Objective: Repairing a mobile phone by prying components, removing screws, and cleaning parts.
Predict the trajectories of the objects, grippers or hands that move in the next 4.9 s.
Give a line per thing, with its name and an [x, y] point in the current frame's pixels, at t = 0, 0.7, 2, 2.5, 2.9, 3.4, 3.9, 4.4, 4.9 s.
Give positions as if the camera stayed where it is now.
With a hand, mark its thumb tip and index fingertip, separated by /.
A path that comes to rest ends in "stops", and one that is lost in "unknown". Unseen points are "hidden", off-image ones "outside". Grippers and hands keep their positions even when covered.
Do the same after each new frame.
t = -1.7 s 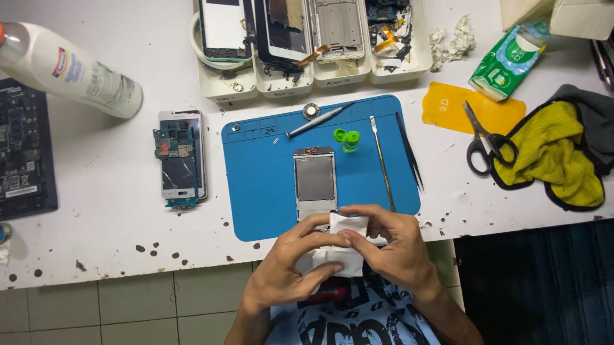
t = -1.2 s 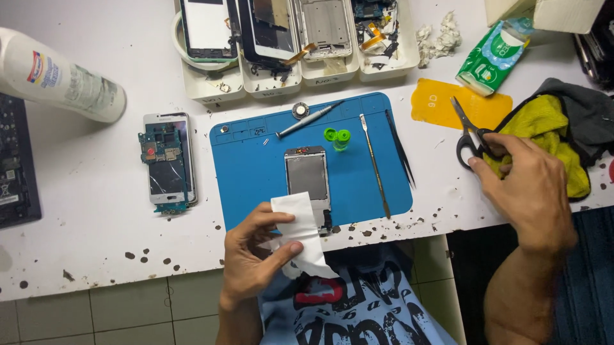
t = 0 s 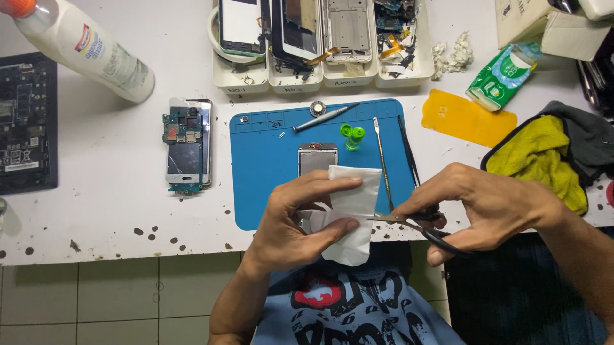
black-handled scissors: [414, 221] [407, 229] [413, 232] [441, 205] [468, 169] [460, 167] [467, 170] [476, 174] [476, 174]
large white tissue sheet: [349, 215] [358, 234] [369, 241] [363, 234] [334, 164] [373, 141] [425, 173] [522, 100] [522, 100]
small white tissue piece: hidden hidden hidden [387, 180] [320, 79] [369, 62] [421, 102] [360, 136] [360, 118]
left hand: [357, 223]/[358, 181] [371, 239]/[380, 199] [386, 247]/[397, 201] [386, 230]/[386, 171] [340, 140]/[304, 71] [389, 123]/[357, 56] [431, 157]/[417, 93] [355, 144]/[342, 90] [354, 123]/[358, 111]
right hand: [428, 262]/[386, 223] [421, 266]/[384, 225] [416, 264]/[415, 245] [447, 238]/[433, 193] [468, 190]/[474, 174] [466, 186]/[477, 176] [449, 167]/[450, 154] [412, 151]/[426, 96] [367, 125]/[364, 112]

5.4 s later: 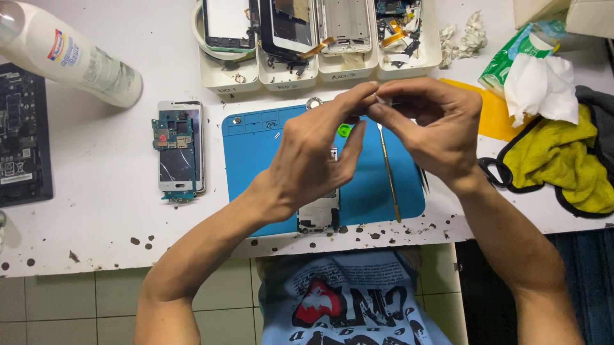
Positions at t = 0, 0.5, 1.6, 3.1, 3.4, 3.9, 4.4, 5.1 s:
small white tissue piece: [381, 99] [358, 131] hidden [412, 140] [408, 139] [398, 141] [400, 139] [394, 133]
small green flip-cap bottle: [344, 130] [350, 137] [389, 121] [376, 157] [377, 157] [380, 159] [381, 157] [378, 153]
left hand: [364, 126]/[370, 84] [357, 154]/[349, 114] [348, 152]/[384, 101] [368, 165]/[395, 130] [369, 163]/[396, 126] [369, 167]/[396, 133] [371, 168]/[395, 135] [371, 165]/[392, 124]
right hand: [367, 109]/[378, 90] [365, 139]/[360, 121] [387, 137]/[396, 115] [415, 133]/[420, 97] [413, 150]/[411, 125] [407, 143]/[398, 137] [411, 144]/[400, 132] [398, 134]/[400, 130]

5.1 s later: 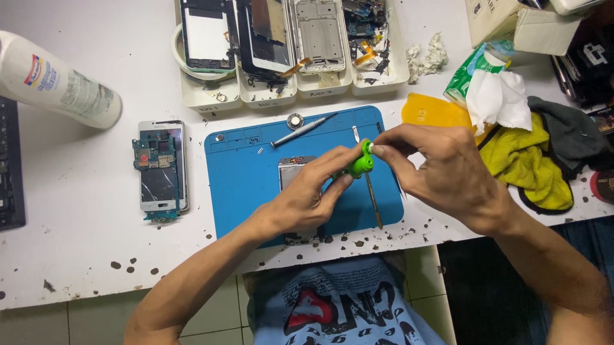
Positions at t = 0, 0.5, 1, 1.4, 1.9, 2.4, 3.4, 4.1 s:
small white tissue piece: [371, 148] [378, 142] [383, 137] [381, 146] [367, 141] [370, 149] [391, 152] [416, 160]
small green flip-cap bottle: [358, 166] [358, 170] [352, 163] [354, 162] [355, 164] [353, 162] [350, 147] [405, 94]
left hand: [352, 177]/[369, 139] [350, 183]/[373, 148] [346, 175]/[361, 138] [349, 173]/[361, 137] [349, 174]/[362, 139] [347, 172]/[361, 136] [346, 161]/[355, 115] [402, 105]/[413, 86]
right hand: [375, 148]/[376, 145] [375, 160]/[367, 152] [391, 134]/[384, 131] [390, 145]/[387, 140] [375, 137]/[374, 132] [380, 148]/[377, 144] [403, 158]/[398, 150] [423, 162]/[415, 154]

